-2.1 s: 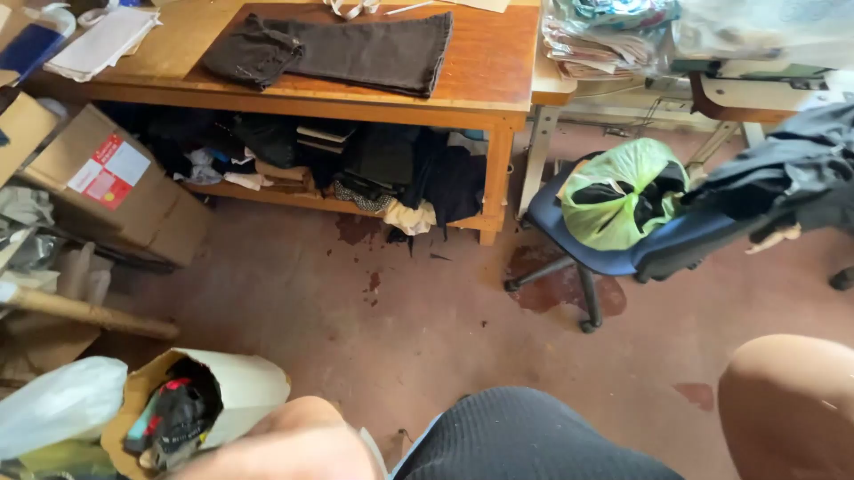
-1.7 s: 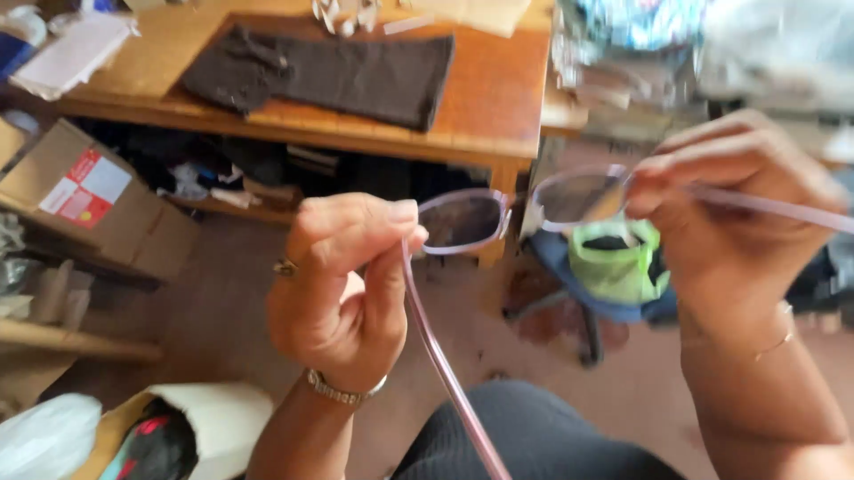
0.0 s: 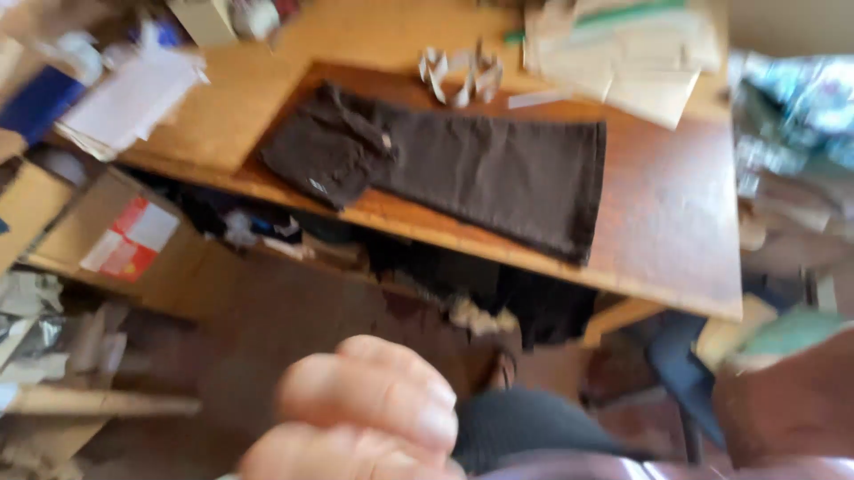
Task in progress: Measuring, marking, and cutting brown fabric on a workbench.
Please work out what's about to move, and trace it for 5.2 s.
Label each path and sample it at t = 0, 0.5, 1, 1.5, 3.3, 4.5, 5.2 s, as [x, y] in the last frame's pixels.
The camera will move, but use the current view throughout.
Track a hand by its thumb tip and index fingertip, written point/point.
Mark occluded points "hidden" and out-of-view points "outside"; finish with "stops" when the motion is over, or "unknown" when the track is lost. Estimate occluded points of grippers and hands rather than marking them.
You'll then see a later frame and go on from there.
dark brown trousers: [440, 163] [440, 163] [440, 163] [440, 163] [454, 162] [375, 188] [345, 161]
left hand: outside [412, 252]/[397, 263] [397, 64]/[391, 93] [511, 106]/[510, 102] [390, 155]/[384, 113] [219, 41]/[217, 35] [265, 40]/[268, 38]

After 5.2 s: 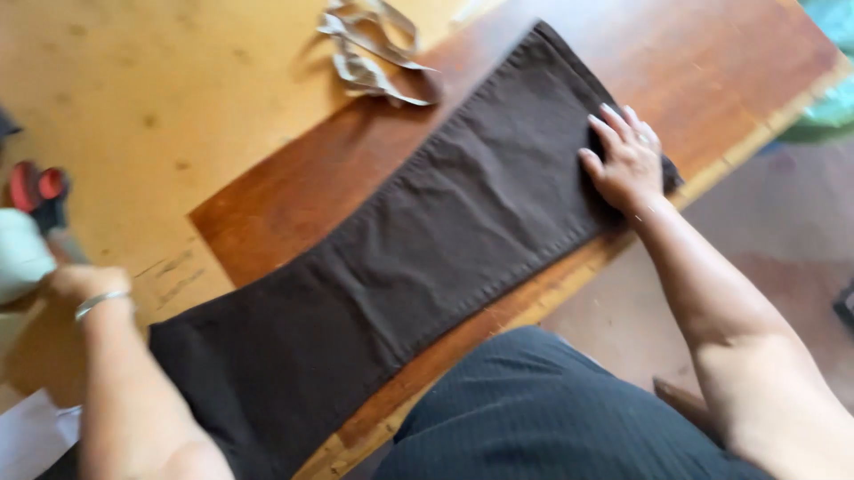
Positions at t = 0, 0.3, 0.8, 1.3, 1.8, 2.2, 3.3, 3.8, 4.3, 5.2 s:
dark brown trousers: [367, 287] [367, 287] [367, 287] [367, 287] [367, 287] [367, 287] [396, 232] [376, 215] [359, 202] [356, 196]
red and black scissors: [48, 213] [101, 252] [194, 240] [358, 219] [655, 131] [687, 71] [688, 88] stops
left hand: [68, 254]/[65, 248] [92, 263]/[85, 287] unknown
right hand: [584, 153]/[595, 118] [578, 147]/[589, 113] [591, 151]/[591, 149] [646, 210]/[627, 173] [687, 142]/[677, 145] [692, 79]/[701, 61] [655, 148]/[662, 149] [660, 150]/[660, 150] [642, 132]/[652, 136] [637, 134]/[645, 124]

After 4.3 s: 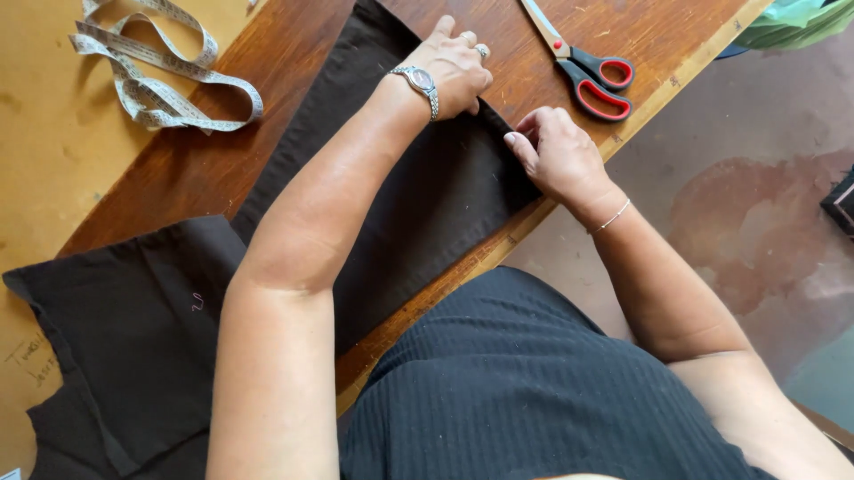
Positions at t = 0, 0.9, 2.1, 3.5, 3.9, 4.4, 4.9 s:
dark brown trousers: [233, 240] [223, 239] [220, 265] [273, 288] [265, 289] [265, 289] [281, 305]
right hand: [508, 139]/[525, 138] [506, 140]/[516, 124] [485, 118]/[478, 106] [484, 138]/[458, 119] [482, 139]/[449, 121] [486, 129]/[467, 107] [479, 139]/[454, 116]

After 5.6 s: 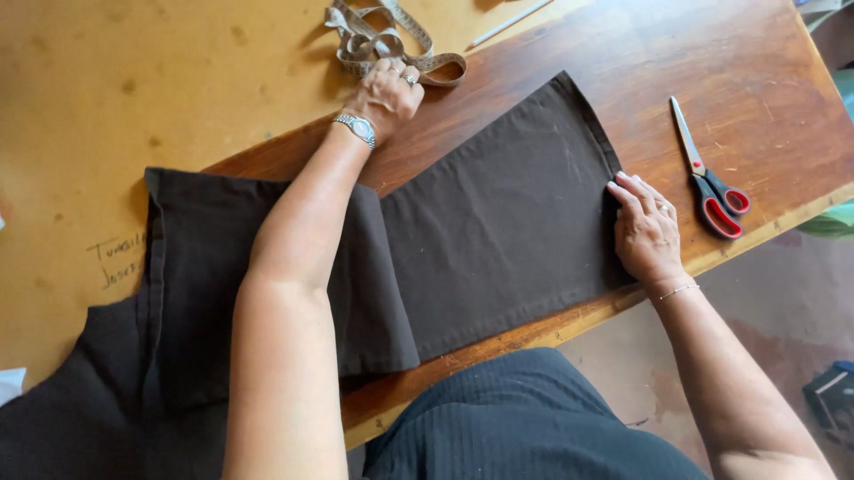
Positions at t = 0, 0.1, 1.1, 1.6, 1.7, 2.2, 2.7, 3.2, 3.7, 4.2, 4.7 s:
white measuring tape: [390, 40] [390, 38] [327, 36] [325, 44] [318, 37] [286, 103] [332, 194] [315, 185] [296, 188] stops
white marking pencil: [510, 23] [510, 23] [553, 16] [654, 132] [692, 182] [725, 241] [662, 209] [640, 142] [578, 109] [582, 98] [588, 83]
left hand: [396, 82]/[407, 90] [397, 82]/[407, 90] [313, 73]/[317, 89] [314, 78]/[314, 77] [211, 7]/[250, 12] [489, 118]/[487, 111] [575, 200]/[557, 188] [543, 172]/[530, 161] [517, 114]/[515, 113] [511, 108]/[517, 115] [546, 119]/[554, 104]
right hand: [623, 212]/[611, 187] [618, 210]/[609, 186] [494, 43]/[491, 44] [625, 138]/[593, 116] [641, 190]/[634, 161] [668, 232]/[651, 212] [599, 209]/[609, 182] [589, 143]/[608, 133] [557, 97]/[569, 81] [556, 91]/[572, 77] [558, 95]/[575, 74]

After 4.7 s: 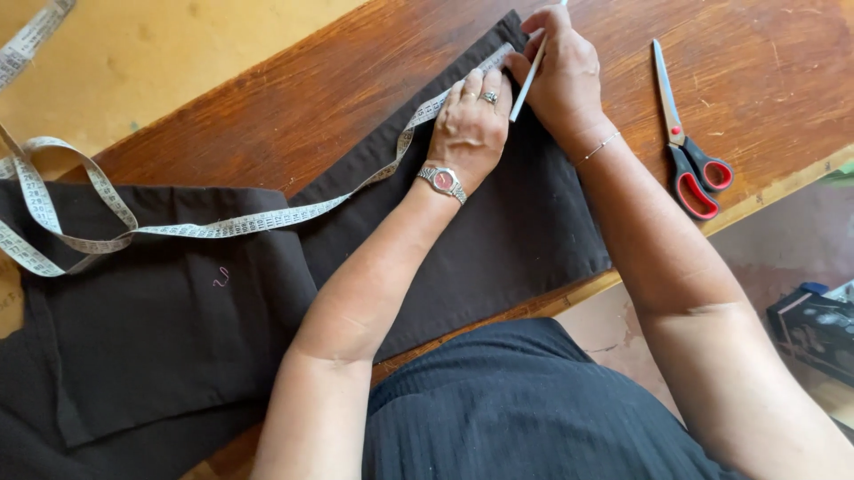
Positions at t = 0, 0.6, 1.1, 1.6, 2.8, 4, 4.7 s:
white measuring tape: [167, 231] [163, 231] [164, 235] [194, 239] [140, 236] [157, 222] [156, 221]
white marking pencil: [536, 63] [575, 69] [596, 15] [602, 73] [602, 73] [561, 79] [515, 65]
left hand: [493, 98]/[503, 75] [524, 117]/[510, 52] [402, 37]/[416, 3] [550, 186]/[568, 150] [374, 23]/outside [468, 93]/[458, 71] [457, 85]/[453, 75]
right hand: [511, 58]/[529, 31] [538, 50]/[538, 55] [571, 29]/[598, 36] [677, 186]/[695, 157] [613, 99]/[622, 80] [519, 65]/[543, 56] [508, 57]/[520, 40]

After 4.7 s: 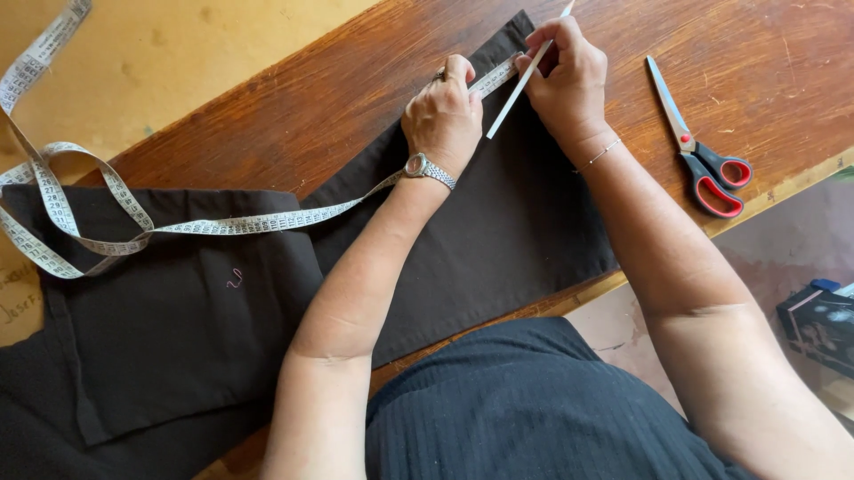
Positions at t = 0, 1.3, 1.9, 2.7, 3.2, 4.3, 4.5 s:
white measuring tape: [180, 228] [183, 230] [188, 230] [182, 229] [207, 232] [322, 242] [329, 245]
white marking pencil: [531, 69] [535, 60] [603, 69] [590, 75] [742, 175] [710, 331] [698, 336]
left hand: [471, 89]/[467, 79] [474, 77]/[498, 59] [495, 89]/[525, 56] [497, 86]/[522, 58] [486, 104]/[502, 86] [587, 281]/[612, 271] [595, 277]/[614, 272]
right hand: [522, 61]/[535, 44] [519, 66]/[540, 32] [552, 52]/[562, 55] [546, 59]/[552, 63] [686, 135]/[677, 139] [668, 292]/[669, 287] [654, 296]/[658, 291]

